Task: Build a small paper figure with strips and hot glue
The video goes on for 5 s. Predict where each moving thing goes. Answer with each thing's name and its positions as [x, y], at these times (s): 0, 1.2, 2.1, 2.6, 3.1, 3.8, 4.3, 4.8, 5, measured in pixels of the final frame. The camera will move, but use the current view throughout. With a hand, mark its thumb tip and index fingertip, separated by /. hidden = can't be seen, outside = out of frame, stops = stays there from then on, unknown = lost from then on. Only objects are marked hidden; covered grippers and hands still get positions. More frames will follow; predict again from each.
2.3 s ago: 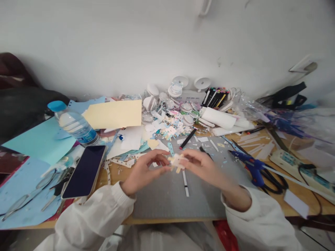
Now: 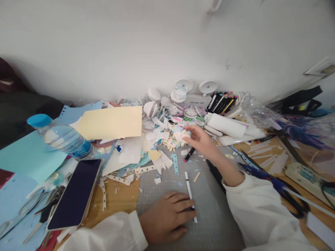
white marker pen: [191, 196] [191, 196] [191, 196] [191, 196] [200, 180] [206, 180] stops
white and blue paper figure: [180, 136] [178, 127] hidden hidden hidden hidden hidden hidden hidden
small yellow paper piece: [154, 155] [154, 155] [154, 155] [154, 155] [154, 155] [155, 165] [156, 177] [171, 211] [173, 211]
left hand: [190, 235]/[200, 216] [189, 236]/[200, 216] [193, 229]/[196, 201] [177, 235]/[168, 242] [142, 160]/[142, 156] [154, 154]/[158, 155] [159, 176]/[155, 176] [169, 219]/[164, 211] [166, 213]/[162, 210]
right hand: [184, 137]/[184, 130] [177, 132]/[180, 122] [261, 238]/[250, 235] [208, 217]/[199, 204] [211, 204]/[203, 193] [215, 203]/[207, 190] [211, 209]/[206, 198] [176, 211]/[175, 216] [178, 207]/[176, 211]

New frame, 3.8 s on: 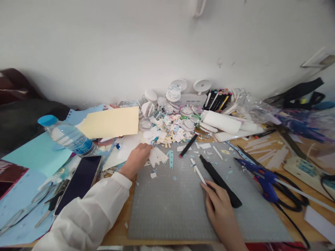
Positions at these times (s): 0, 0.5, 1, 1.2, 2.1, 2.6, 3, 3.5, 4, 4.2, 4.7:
small yellow paper piece: [149, 160] [148, 169] [160, 199] [163, 199] [164, 200] [162, 197] [161, 201] [178, 186] [193, 194] [193, 196] [202, 195]
small yellow paper piece: hidden hidden [153, 199] [153, 197] [155, 198] hidden hidden hidden hidden hidden [194, 196]
torn white paper sheet: [128, 146] [128, 146] [128, 146] [128, 146] [128, 146] [128, 146] [128, 146] [128, 146] [132, 142] [135, 143] [153, 211]
left hand: [150, 151]/[153, 151] [149, 167]/[146, 168] [156, 204]/[153, 198] [155, 200]/[152, 197] [155, 194]/[159, 198] [160, 199]/[164, 195] [158, 201]/[162, 195] [142, 167]/[143, 157] [125, 151]/[124, 151] [133, 148]/[128, 151] [139, 176]/[139, 175]
right hand: [207, 196]/[200, 184] [200, 198]/[195, 188] [163, 197]/[163, 203] [165, 194]/[165, 199] [164, 196]/[165, 194] [163, 196]/[165, 191] [163, 199]/[165, 193] [180, 185]/[183, 187] [196, 195]/[198, 196] [197, 195]/[199, 197] [204, 196]/[206, 195]

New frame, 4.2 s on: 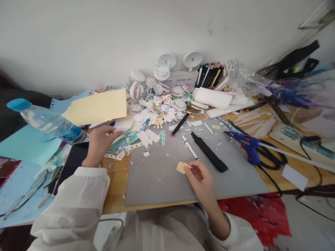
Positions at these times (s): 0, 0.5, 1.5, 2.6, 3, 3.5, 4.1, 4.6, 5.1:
small yellow paper piece: [182, 167] [191, 166] [170, 140] [158, 173] [158, 176] [158, 183] [156, 173] [152, 174] [151, 173]
small yellow paper piece: hidden [183, 167] [162, 146] stops
torn white paper sheet: [123, 125] [143, 184] [157, 174] [162, 179] [156, 177] [156, 176] [159, 176] [163, 171] [163, 169]
left hand: [121, 130]/[117, 134] [124, 150]/[126, 152] [143, 185]/[153, 176] [144, 197]/[152, 190] [143, 194]/[150, 187] [142, 194]/[150, 186] [143, 198]/[150, 186] [144, 197]/[150, 186] [141, 193]/[148, 186]
right hand: [185, 166]/[187, 167] [191, 165]/[193, 165] [174, 138]/[172, 137] [166, 170]/[157, 170] [168, 177]/[155, 173] [166, 182]/[158, 180] [168, 186]/[158, 178] [158, 193]/[151, 179] [158, 193]/[152, 180]

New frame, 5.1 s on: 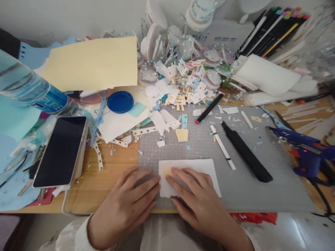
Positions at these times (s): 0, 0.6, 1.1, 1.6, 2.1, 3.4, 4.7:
small yellow paper piece: [167, 171] [171, 201] stops
torn white paper sheet: [186, 169] [185, 178] [189, 180] [188, 177] [177, 169] [170, 184] [169, 187]
left hand: [153, 197]/[163, 188] [149, 198]/[160, 191] [176, 219]/[187, 211] [185, 214]/[193, 202] [188, 211]/[190, 189] [180, 199]/[184, 174] [180, 189]/[186, 170]
right hand: [175, 198]/[167, 179] [192, 199]/[180, 186] [198, 221]/[193, 207] [203, 211]/[194, 205] [210, 196]/[198, 189] [192, 178]/[188, 179] [192, 182]/[192, 183]

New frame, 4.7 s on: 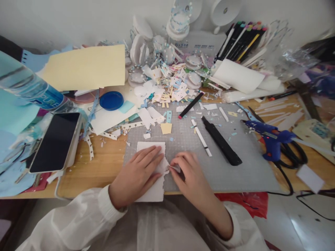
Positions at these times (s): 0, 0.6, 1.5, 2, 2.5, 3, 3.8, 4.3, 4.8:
torn white paper sheet: [152, 173] [150, 174] [151, 175] [153, 175] [155, 175] [156, 173] [158, 176] [158, 179] [158, 175]
torn white paper strip: hidden hidden hidden hidden hidden [173, 162] [172, 158] [172, 160] [175, 141]
left hand: [160, 173]/[166, 157] [162, 154]/[160, 155] [161, 154]/[160, 160] [160, 152]/[160, 160] [159, 159]/[160, 160] [159, 154]/[157, 158] [160, 161]/[160, 163] [161, 162]/[160, 167] [160, 159]/[160, 163]
right hand: [172, 167]/[171, 168] [165, 156]/[164, 152] [164, 157]/[165, 158] [165, 157]/[166, 165] [164, 157]/[166, 161] [167, 159]/[166, 164] [164, 160]/[166, 161] [167, 162]/[167, 163] [170, 138]/[173, 141]

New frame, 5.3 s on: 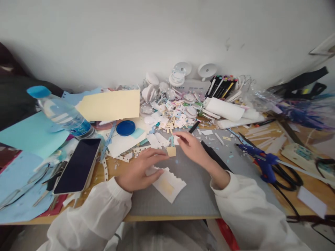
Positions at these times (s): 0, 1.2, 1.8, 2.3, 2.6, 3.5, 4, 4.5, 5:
small yellow paper piece: [167, 187] hidden hidden [173, 176] [169, 177] [171, 180] [165, 189] [165, 189] [174, 188]
torn white paper sheet: [167, 183] [154, 176] [157, 174] [169, 193] [169, 191] [169, 193] [164, 203] [163, 203] [172, 202]
left hand: [163, 171]/[172, 159] [137, 157]/[139, 158] [160, 187]/[162, 181] [159, 209]/[162, 218] [164, 204]/[174, 201] [167, 196]/[175, 184] [159, 206]/[168, 196] [159, 205]/[167, 197] [167, 206]/[177, 197]
right hand: [179, 139]/[173, 135] [189, 201]/[182, 193] [209, 192]/[203, 187] [187, 188]/[177, 184] [188, 191]/[182, 184] [207, 174]/[191, 167] [180, 170]/[173, 162] [174, 171]/[166, 161] [193, 161]/[192, 164]

